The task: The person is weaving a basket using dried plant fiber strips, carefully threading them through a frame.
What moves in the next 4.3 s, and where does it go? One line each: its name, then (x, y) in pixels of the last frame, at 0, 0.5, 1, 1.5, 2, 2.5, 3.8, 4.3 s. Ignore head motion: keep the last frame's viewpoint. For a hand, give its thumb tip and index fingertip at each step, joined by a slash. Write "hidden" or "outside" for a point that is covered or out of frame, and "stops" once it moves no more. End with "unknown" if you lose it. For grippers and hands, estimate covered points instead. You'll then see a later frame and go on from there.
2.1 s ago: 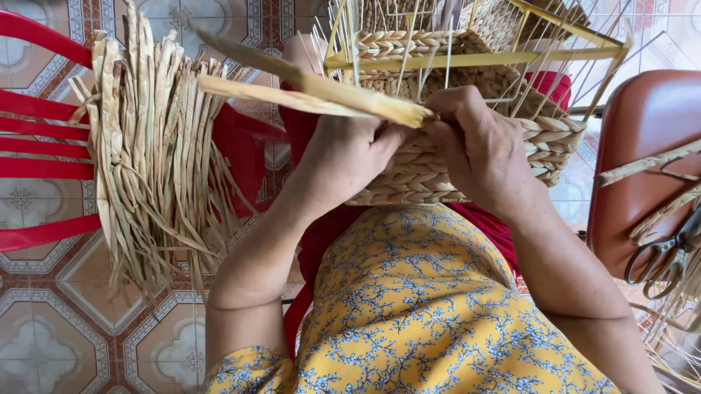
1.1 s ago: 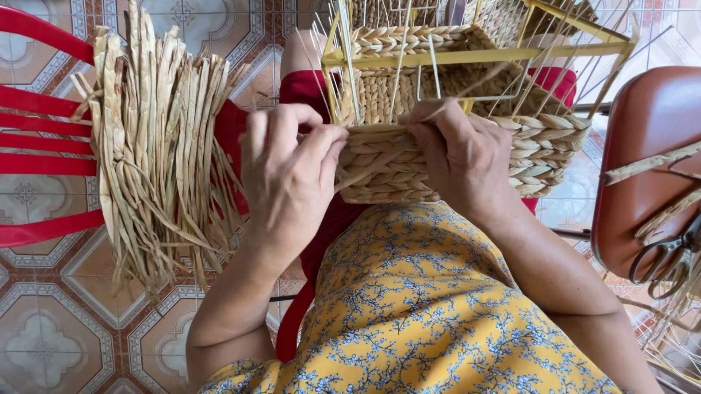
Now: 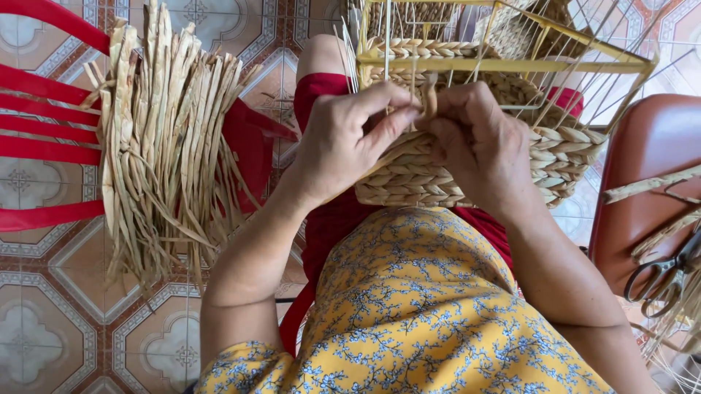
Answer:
woven basket with yellow frame: (482, 109) (471, 109) (439, 115) (452, 109) (459, 105) (479, 104) (484, 110) (486, 109)
dried fiber strip: (400, 148) (363, 185) (369, 183) (369, 183) (369, 183) (369, 183) (362, 212) hidden
dried fiber strip: hidden hidden hidden hidden (172, 59) (306, 181) (270, 158) hidden
left hand: (415, 122)/(416, 114) (359, 125)/(343, 124) (216, 106)/(218, 104) (200, 138)/(191, 134) (168, 111)/(175, 100) (325, 198)/(322, 155) (406, 133)/(393, 127) (369, 151)/(383, 123)
right hand: (436, 119)/(440, 109) (407, 121)/(417, 111) (496, 131)/(501, 116) (506, 141)/(505, 144) (488, 152)/(490, 127) (419, 186)/(429, 172) (412, 163)/(420, 156) (435, 108)/(442, 105)

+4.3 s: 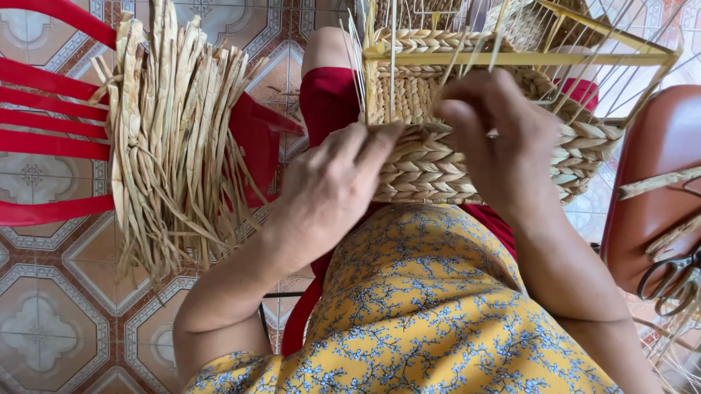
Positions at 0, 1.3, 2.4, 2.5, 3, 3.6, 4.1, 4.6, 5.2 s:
dried fiber strip: hidden (350, 224) (286, 67) (304, 46) (206, 50) (369, 72) (290, 114) (276, 117) (349, 123)
left hand: (373, 150)/(387, 122) (361, 132)/(333, 100) (381, 168)/(362, 148) (359, 120)/(355, 96) (362, 103)/(381, 81) (331, 96)/(343, 92) (261, 98)/(277, 100) (236, 122)/(253, 140) (360, 158)/(353, 117)
right hand: (441, 107)/(448, 103) (396, 121)/(399, 105) (386, 113)/(395, 91) (388, 110)/(401, 87) (380, 116)/(379, 97) (478, 135)/(465, 127) (507, 142)/(499, 139) (398, 127)/(393, 109) (383, 119)/(381, 104)

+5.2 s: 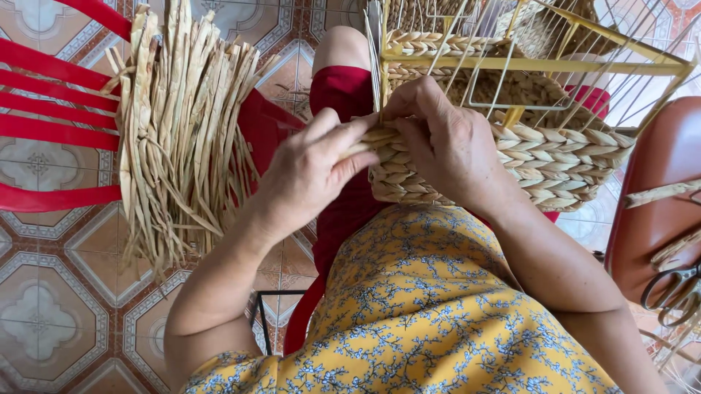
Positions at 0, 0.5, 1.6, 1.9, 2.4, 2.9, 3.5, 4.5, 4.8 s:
woven basket with yellow frame: (504, 112) (512, 110) (452, 108) (456, 108) (439, 107) (447, 102) (445, 101) (450, 96) (467, 94)
dried fiber strip: (367, 123) (357, 107) (498, 200) (507, 198) (492, 199) (495, 201) (508, 208) (532, 127) (551, 85)
left hand: (375, 157)/(371, 116) (379, 117)/(377, 117) (322, 76)/(321, 63) (320, 80)/(316, 67) (497, 187)/(506, 179) (595, 104)/(592, 97) (587, 162)/(621, 139) (524, 138)/(528, 123) (588, 99)/(576, 74)
right hand: (401, 119)/(400, 104) (377, 124)/(389, 116) (607, 126)/(612, 104) (595, 134)/(603, 118) (575, 129)/(591, 117) (600, 119)/(605, 113) (583, 112)/(588, 107) (597, 115)/(601, 96) (557, 116)/(569, 105)

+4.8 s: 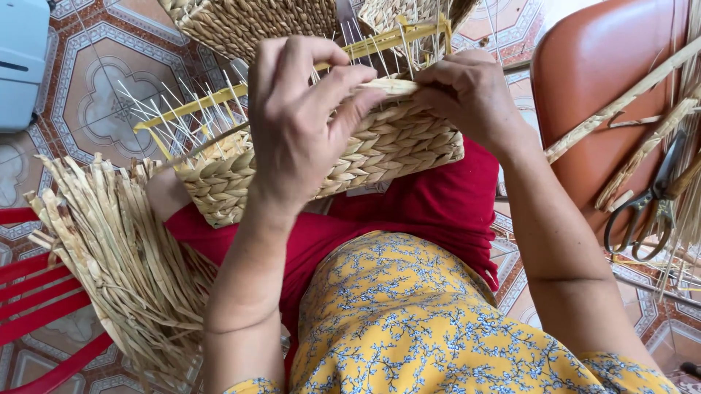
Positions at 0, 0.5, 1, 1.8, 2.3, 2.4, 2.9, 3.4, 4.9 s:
woven basket with yellow frame: (309, 134) (308, 129) (307, 131) (305, 127) (313, 126) (312, 128) (313, 126) (317, 124) (356, 126)
dried fiber strip: (378, 86) (283, 44) (276, 61) (250, 139) (246, 140) (245, 147) (267, 166) (281, 148) (381, 151)
left hand: (392, 101)/(371, 84) (421, 62)/(426, 62) (386, 89)/(368, 46) (386, 123)/(361, 94) (380, 87)/(393, 69) (363, 69)/(384, 65) (427, 97)/(414, 101) (367, 121)/(352, 122) (109, 221)/(103, 217)
right hand: (418, 97)/(423, 81) (439, 71)/(440, 68) (419, 84)/(413, 80) (417, 73)/(421, 59) (414, 96)/(411, 79) (415, 90)/(419, 77) (416, 81)/(417, 76) (412, 85)/(419, 78) (484, 92)/(476, 91)

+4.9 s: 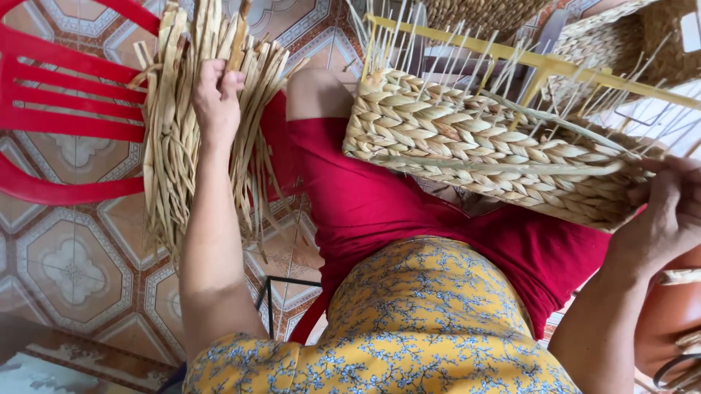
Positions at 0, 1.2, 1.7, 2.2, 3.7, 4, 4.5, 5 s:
woven basket with yellow frame: (509, 131) (521, 111) (510, 113) (513, 114) (510, 110) (514, 111) (517, 111) (520, 109)
dried fiber strip: (238, 46) (436, 132) (437, 128) (440, 132) (401, 152) (424, 136) (459, 94) (483, 146)
left hand: (231, 73)/(228, 66) (643, 143)/(648, 130) (612, 155)/(616, 137) (563, 155)/(618, 130) (558, 145)/(556, 113) (532, 127)/(546, 114) (588, 145)/(586, 121) (611, 117)/(615, 111)
right hand: (672, 176)/(667, 171) (631, 139)/(652, 134) (625, 173)/(645, 173) (654, 125)/(666, 124) (611, 118)/(623, 118) (630, 127)/(638, 121) (582, 126)/(603, 117) (600, 115)/(607, 111)

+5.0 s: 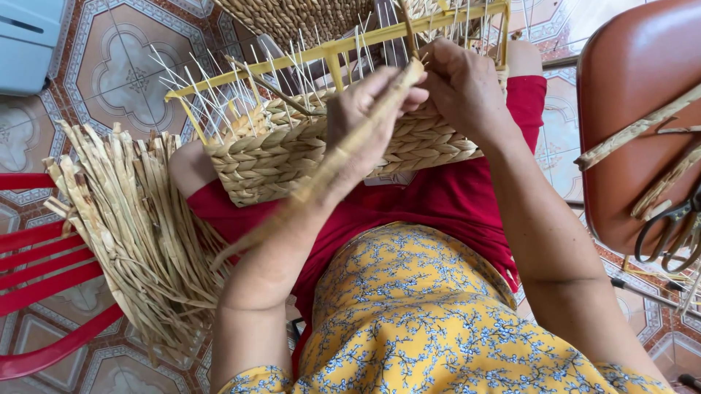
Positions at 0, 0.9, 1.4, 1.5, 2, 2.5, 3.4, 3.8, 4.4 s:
dried fiber strip: (340, 153) (315, 127) (334, 132) (324, 132) (385, 129) (336, 210) (331, 215) (350, 213) (361, 212)
left hand: (408, 84)/(414, 73) (407, 88)/(401, 85) (423, 98)/(419, 91) (414, 103)/(407, 83) (363, 130)/(355, 128) (349, 175)/(335, 158) (311, 180)/(325, 177) (365, 99)/(379, 90) (350, 114)/(343, 106)
right hand: (423, 72)/(426, 66) (426, 65)/(431, 56) (426, 66)/(428, 57) (418, 74)/(416, 68) (410, 85)/(420, 78) (413, 79)/(421, 65) (409, 116)/(400, 85) (402, 88)/(408, 78) (393, 100)/(391, 91)

